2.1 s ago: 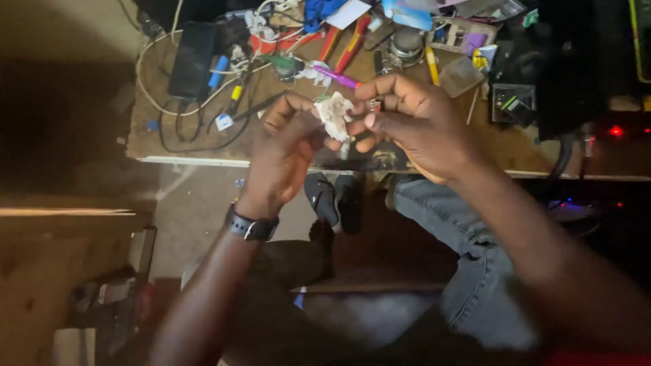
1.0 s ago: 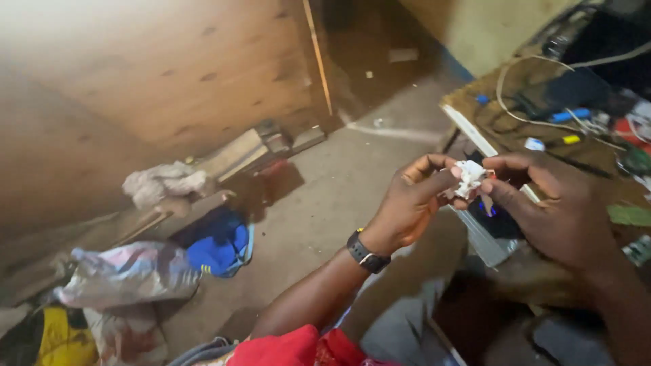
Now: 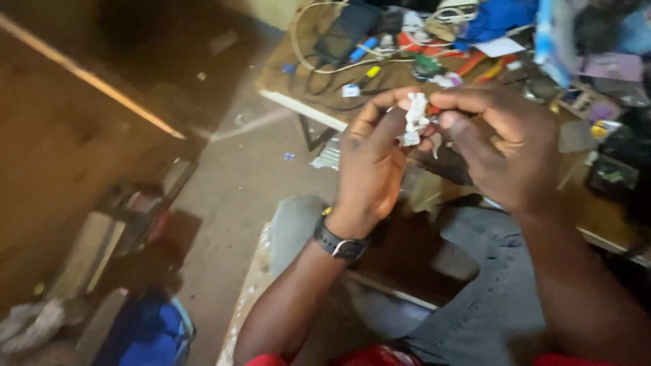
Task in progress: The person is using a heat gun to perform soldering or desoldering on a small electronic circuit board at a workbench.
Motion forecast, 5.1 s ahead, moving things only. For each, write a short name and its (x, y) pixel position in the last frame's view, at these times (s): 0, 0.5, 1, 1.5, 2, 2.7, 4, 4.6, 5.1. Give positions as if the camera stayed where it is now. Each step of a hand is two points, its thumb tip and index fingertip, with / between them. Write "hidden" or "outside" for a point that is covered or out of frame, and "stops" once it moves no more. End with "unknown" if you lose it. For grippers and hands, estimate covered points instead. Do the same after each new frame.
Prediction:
crumpled white tissue: (414, 118) (438, 134) (431, 147) (443, 137) (445, 137) (445, 149) (347, 169) (352, 169) (361, 172)
small orange electronic component: (432, 111) (465, 127) (441, 130) (453, 129) (455, 138) (460, 139) (346, 161) (359, 159) (366, 167)
left hand: (408, 105)/(413, 96) (428, 119)/(435, 116) (423, 127)/(429, 123) (444, 147)/(440, 120) (445, 151)/(434, 110) (435, 150)/(440, 131) (343, 164)/(340, 148) (352, 169)/(348, 153) (353, 176)/(358, 159)
right hand: (447, 113)/(438, 99) (480, 130)/(475, 120) (456, 132)/(451, 123) (466, 135)/(465, 125) (468, 143)/(467, 132) (472, 145)/(467, 134) (357, 197)/(345, 157) (361, 189)/(366, 179) (371, 185)/(374, 160)

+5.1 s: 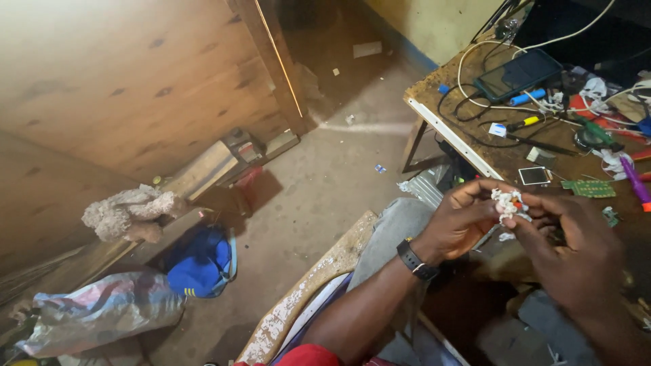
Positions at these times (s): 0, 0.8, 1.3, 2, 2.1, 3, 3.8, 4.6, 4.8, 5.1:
crumpled white tissue: (508, 205) (521, 199) (515, 194) (515, 195) (513, 196) (430, 211) (433, 237) (426, 228) stops
left hand: (498, 206)/(509, 193) (518, 219)/(520, 198) (508, 205)/(509, 192) (509, 204)/(510, 190) (507, 205)/(508, 190) (430, 213)/(421, 207) (424, 230)/(426, 234) (420, 226)/(413, 228) (418, 224)/(411, 224) (415, 221)/(410, 203)
right hand: (513, 221)/(529, 200) (526, 206)/(538, 199) (528, 210)/(533, 192) (519, 213)/(528, 193) (517, 209)/(529, 192) (441, 226)/(441, 204) (443, 250)/(431, 217) (429, 239)/(427, 202) (426, 239)/(427, 211) (426, 241)/(429, 212)

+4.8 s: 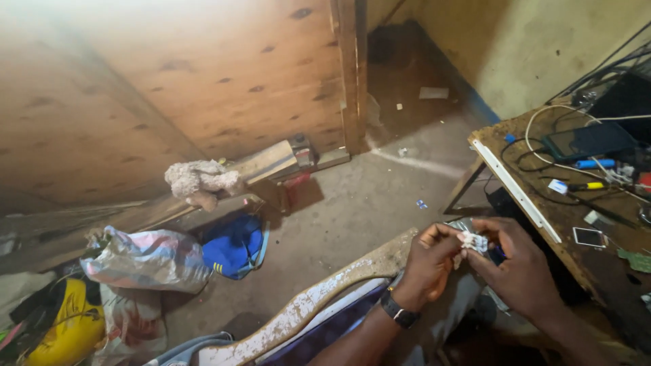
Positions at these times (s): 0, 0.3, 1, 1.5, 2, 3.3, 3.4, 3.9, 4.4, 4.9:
crumpled white tissue: (472, 242) (472, 237) (481, 247) (491, 239) (491, 238) (484, 239) (483, 240) (489, 244) (492, 250) (486, 253)
left hand: (464, 238)/(457, 236) (462, 233)/(460, 217) (474, 238)/(467, 233) (476, 253)/(478, 235) (488, 255)/(482, 225) (481, 250)/(483, 234) (481, 249)/(483, 237) (486, 254)/(491, 234) (487, 260)/(484, 245) (472, 266)/(471, 248)
right hand: (470, 251)/(476, 227) (470, 252)/(477, 227) (477, 262)/(476, 228) (496, 248)/(493, 228) (497, 250)/(491, 226) (493, 251)/(495, 242) (492, 252)/(497, 243) (504, 250)/(497, 239) (504, 253)/(498, 243) (504, 256)/(500, 243)

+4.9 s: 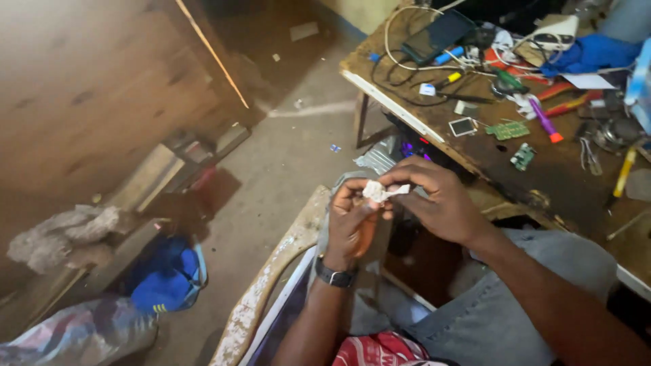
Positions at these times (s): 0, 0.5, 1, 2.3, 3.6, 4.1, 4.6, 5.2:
crumpled white tissue: (378, 191) (381, 195) (391, 209) (393, 188) (426, 184) (452, 174) (430, 174) (425, 183)
small orange electronic component: hidden hidden (392, 208) (396, 181) (432, 184) (454, 180) (446, 174) (430, 183)
left hand: (375, 205)/(369, 188) (383, 202)/(372, 188) (393, 214)/(380, 194) (389, 192)/(382, 164) (430, 189)/(424, 166) (450, 182)/(448, 169) (428, 181)/(425, 159) (425, 182)/(423, 173)
right hand: (389, 193)/(382, 180) (386, 200)/(390, 182) (394, 181)/(392, 177) (406, 190)/(402, 178) (437, 186)/(436, 170) (456, 190)/(457, 164) (447, 184)/(445, 164) (427, 186)/(427, 170)

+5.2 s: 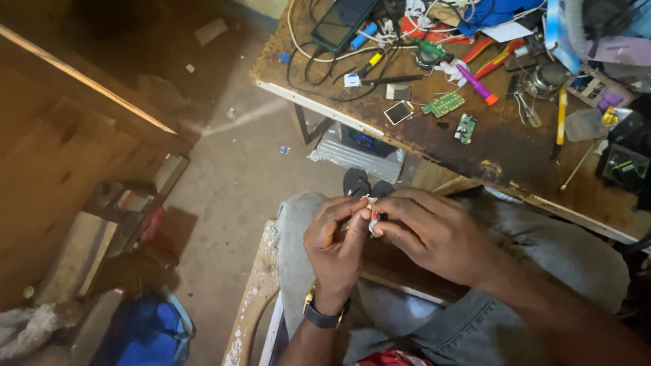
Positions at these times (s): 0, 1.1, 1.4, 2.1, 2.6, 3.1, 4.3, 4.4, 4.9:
crumpled white tissue: (370, 211) (373, 219) (373, 226) (371, 236) (375, 221) (368, 233) (365, 234) (366, 234) (365, 226)
small orange electronic component: (374, 215) (384, 216) (383, 221) (381, 232) (387, 220) (381, 227) (379, 228) (379, 228) (377, 221)
left hand: (369, 210)/(365, 200) (380, 228)/(372, 201) (379, 227)/(373, 201) (384, 236)/(376, 218) (382, 229)/(372, 201) (385, 236)/(373, 212) (383, 233)/(372, 217) (383, 234)/(372, 217) (375, 225)/(370, 212)
right hand: (371, 222)/(366, 205) (389, 222)/(383, 208) (398, 224)/(383, 214) (393, 234)/(388, 225) (397, 220)/(388, 218) (390, 224)/(385, 220) (388, 233)/(383, 225) (389, 232)/(383, 226) outside/(376, 346)

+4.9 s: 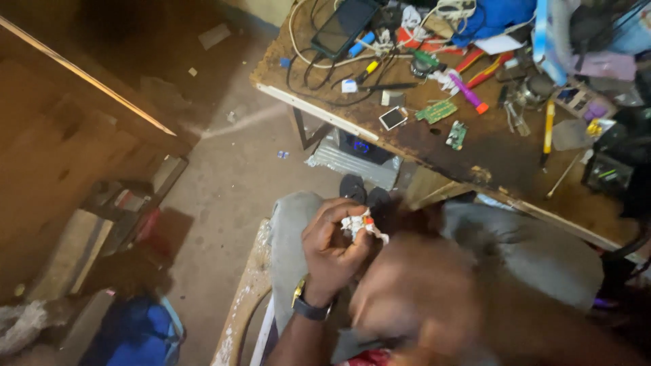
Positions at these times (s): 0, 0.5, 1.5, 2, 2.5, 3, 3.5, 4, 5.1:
small orange electronic component: (368, 220) (358, 216) (374, 223) (375, 228) (375, 232) (372, 226) stops
left hand: (366, 223)/(362, 211) (355, 221)/(352, 208) (373, 232)/(363, 212) (378, 232)/(371, 216) (377, 234)/(370, 218) (373, 230)/(367, 215) stops
right hand: outside/(362, 333) (481, 328)/(413, 301) (384, 223)/(379, 215) (379, 232)/(376, 227) (381, 234)/(376, 224) (378, 224)/(376, 217) (377, 232)/(378, 225) (382, 221)/(377, 214) (382, 223)/(379, 216)

